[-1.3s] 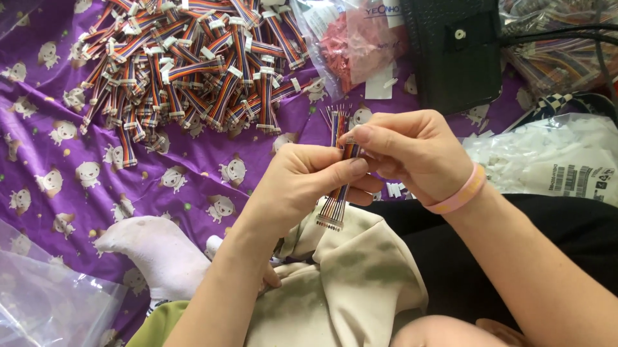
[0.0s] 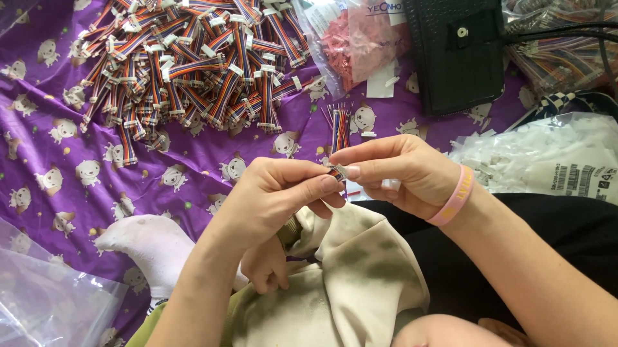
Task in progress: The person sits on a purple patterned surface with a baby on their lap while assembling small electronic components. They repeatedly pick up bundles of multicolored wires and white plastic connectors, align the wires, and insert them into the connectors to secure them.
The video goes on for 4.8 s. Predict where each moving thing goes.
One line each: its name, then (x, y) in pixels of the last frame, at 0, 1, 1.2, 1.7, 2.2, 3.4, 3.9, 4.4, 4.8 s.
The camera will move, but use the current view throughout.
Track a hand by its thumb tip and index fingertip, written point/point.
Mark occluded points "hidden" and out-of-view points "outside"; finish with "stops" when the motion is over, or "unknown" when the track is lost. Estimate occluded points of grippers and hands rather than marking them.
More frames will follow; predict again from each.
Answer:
multicolored wire bundle: (330, 172) (325, 185) (325, 184) (324, 176) (323, 177) (324, 171) (324, 146) hidden hidden
white plastic connector: (341, 172) (337, 181) (337, 181) (335, 176) (337, 168) (336, 168) (335, 142) hidden hidden
multicolored wire bundle: (339, 130) (339, 130) (339, 130) (339, 130) (339, 130) (339, 130) (339, 130) (336, 134) (354, 104)
left hand: (330, 184)/(343, 186) (322, 193)/(324, 208) (322, 195)/(322, 207) (321, 188)/(320, 200) (320, 167)/(327, 180) (323, 176)/(323, 180) (305, 137)/(302, 143) (340, 145)/(328, 149) (350, 122)/(346, 129)
right hand: (355, 172)/(337, 160) (352, 184)/(337, 172) (350, 184)/(337, 172) (339, 181)/(333, 169) (347, 173)/(337, 161) (345, 171)/(336, 159) (350, 149)/(342, 134) (369, 135)/(362, 135) (356, 144)/(347, 145)

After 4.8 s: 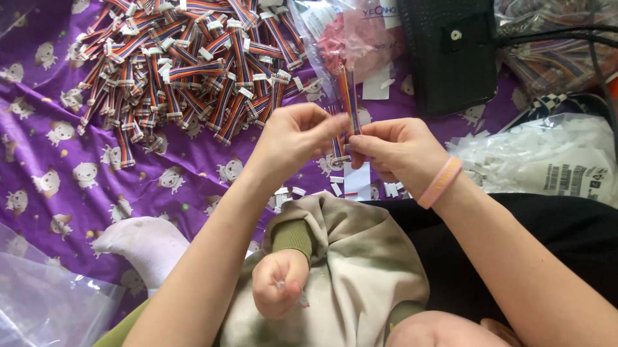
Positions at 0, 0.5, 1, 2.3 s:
multicolored wire bundle: (350, 104) (319, 128) (340, 161) (319, 167)
left hand: (347, 123)/(344, 130) (318, 105)/(336, 102) (362, 139)/(373, 147) (342, 157)/(345, 170)
right hand: (353, 144)/(345, 146) (333, 172)/(326, 169) (361, 111)/(357, 130) (369, 150)/(348, 127)

